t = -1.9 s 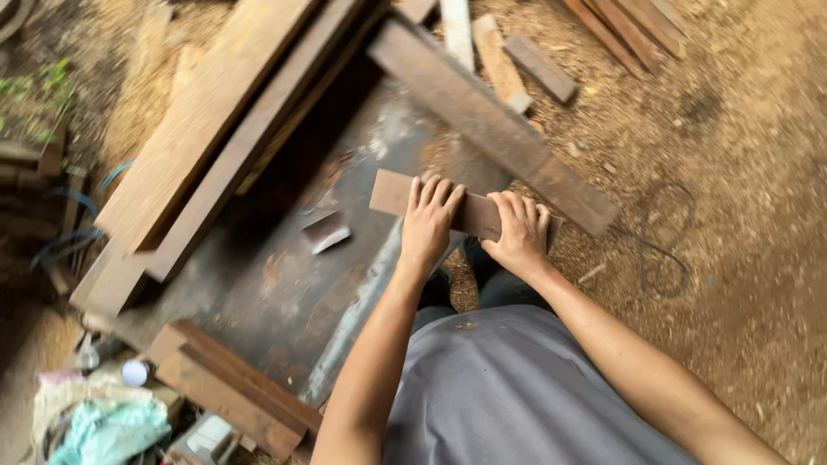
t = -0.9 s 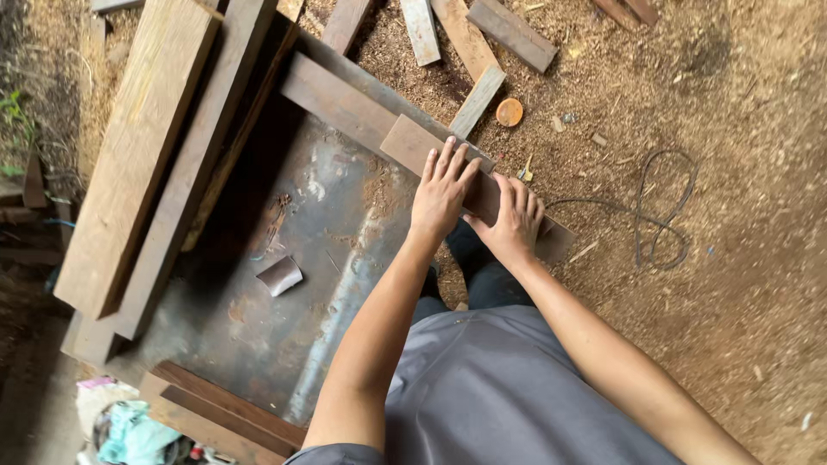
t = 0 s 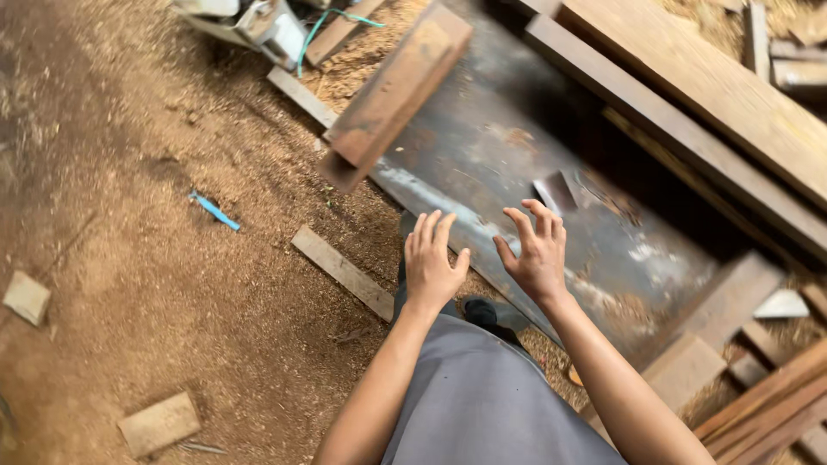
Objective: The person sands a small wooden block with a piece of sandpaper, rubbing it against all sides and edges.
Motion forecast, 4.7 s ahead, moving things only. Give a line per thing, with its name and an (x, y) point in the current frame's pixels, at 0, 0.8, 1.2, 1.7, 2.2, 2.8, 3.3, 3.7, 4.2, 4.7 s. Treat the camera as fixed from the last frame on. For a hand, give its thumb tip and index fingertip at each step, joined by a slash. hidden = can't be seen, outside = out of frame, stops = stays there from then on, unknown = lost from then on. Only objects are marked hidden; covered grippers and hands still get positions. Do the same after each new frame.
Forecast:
small brown wooden block with a paler end: (392, 96) (398, 187) (404, 198) (416, 215) (402, 206) (407, 189) (402, 190) (410, 192) (394, 200) (399, 200)
small dark piece of sandpaper: (556, 192) (556, 192) (556, 192) (556, 192) (339, 157) (347, 210) (370, 195) (357, 217) (344, 222) (384, 197)
left hand: (465, 253)/(450, 215) (416, 253)/(371, 222) (397, 261)/(367, 225) (404, 247)/(396, 211) (405, 238)/(392, 211) (390, 241)/(376, 218) (384, 243)/(367, 220) (396, 237)/(378, 216) (376, 252)/(355, 234) (382, 249)/(362, 232)
right hand: (497, 239)/(508, 211) (414, 193)/(378, 181) (430, 213)/(395, 190) (445, 234)/(419, 199) (382, 162)/(368, 145) (384, 225)/(372, 207) (402, 211)/(395, 194) (393, 223)/(384, 203) (385, 234)/(370, 216) (407, 208)/(399, 189)

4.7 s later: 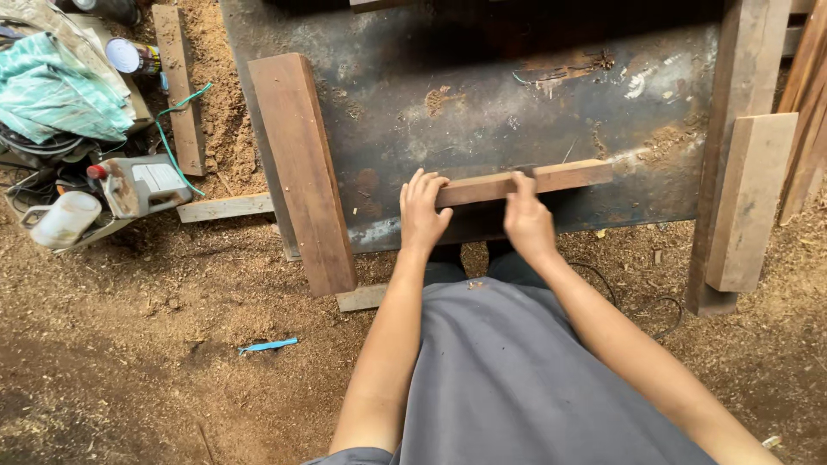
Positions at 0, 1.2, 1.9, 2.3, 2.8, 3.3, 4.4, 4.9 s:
small brown wooden block with a paler end: (514, 183) (526, 185) (516, 175) (512, 176) (517, 185) (517, 183) (509, 165) (510, 163)
small dark piece of sandpaper: (523, 176) (473, 187) (485, 168) (519, 163) (534, 174) (541, 174) (599, 142) (567, 148)
left hand: (446, 209)/(444, 183) (463, 191)/(462, 176) (445, 203)/(442, 172) (439, 204)/(437, 172) (470, 211)/(473, 178) (487, 207)/(491, 173) (496, 185)/(494, 148) (475, 187)/(483, 140)
right hand: (510, 195)/(516, 173) (471, 206)/(473, 180) (470, 191)/(479, 155) (498, 178)/(509, 145) (512, 190)/(522, 156) (526, 190)/(542, 154) (570, 161)/(585, 126) (549, 170)/(553, 134)

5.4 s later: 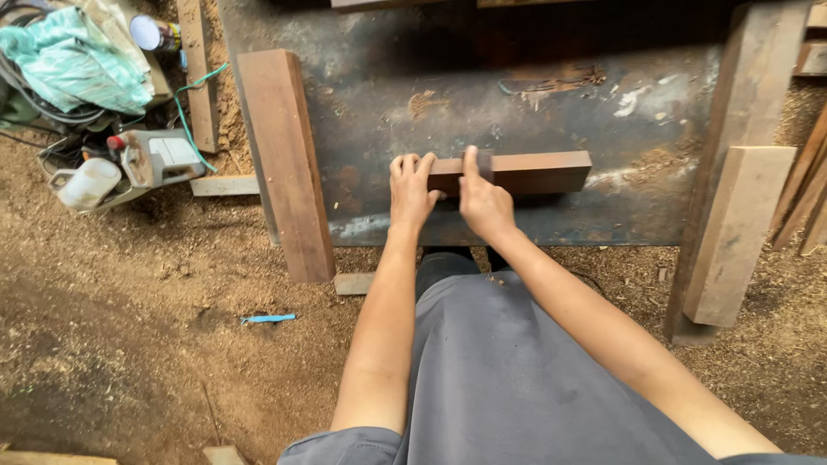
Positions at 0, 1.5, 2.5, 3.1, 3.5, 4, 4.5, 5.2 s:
small brown wooden block with a paler end: (498, 174) (493, 204) (477, 213) (478, 210) (476, 216) (470, 226) (464, 225) (458, 222)
small dark piece of sandpaper: (479, 164) (492, 185) (471, 213) (462, 189) (447, 221) (475, 186) (498, 182) (484, 180)
left hand: (438, 196)/(432, 156) (451, 230)/(444, 210) (438, 207)/(442, 195) (441, 210)/(438, 200) (432, 217)/(431, 206) (432, 213)/(434, 198) (421, 221)/(424, 206) (429, 234)/(410, 220)
right hand: (465, 182)/(477, 148) (489, 199)/(492, 183) (477, 229)/(474, 198) (473, 211)/(465, 179) (471, 238)/(461, 204) (483, 198)/(476, 171) (489, 192)/(486, 170) (485, 190)/(479, 169)

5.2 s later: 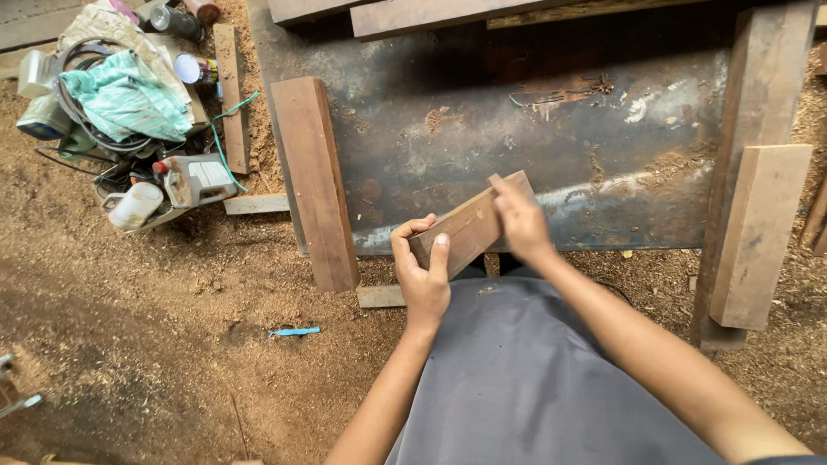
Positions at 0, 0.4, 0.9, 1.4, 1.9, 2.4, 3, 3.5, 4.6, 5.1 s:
small dark piece of sandpaper: (499, 189) (505, 182) (476, 198) (492, 195) (456, 216) (456, 216) (489, 193) (444, 231) (457, 219) (495, 203)
left hand: (442, 235)/(425, 223) (453, 233)/(440, 219) (423, 240)/(431, 229) (426, 238)/(434, 227) (428, 232)/(434, 224) (425, 232)/(432, 223) (420, 234)/(429, 225) (418, 235)/(426, 226) (417, 235)/(424, 226) (424, 234)/(430, 226)
right hand: (499, 197)/(493, 178) (505, 192)/(501, 174) (479, 207)/(469, 186) (491, 201)/(487, 179) (472, 231)/(465, 208) (471, 237)/(463, 209) (482, 199)/(479, 178) (461, 252)/(453, 225) (466, 227)/(464, 212) (491, 209)/(488, 202)

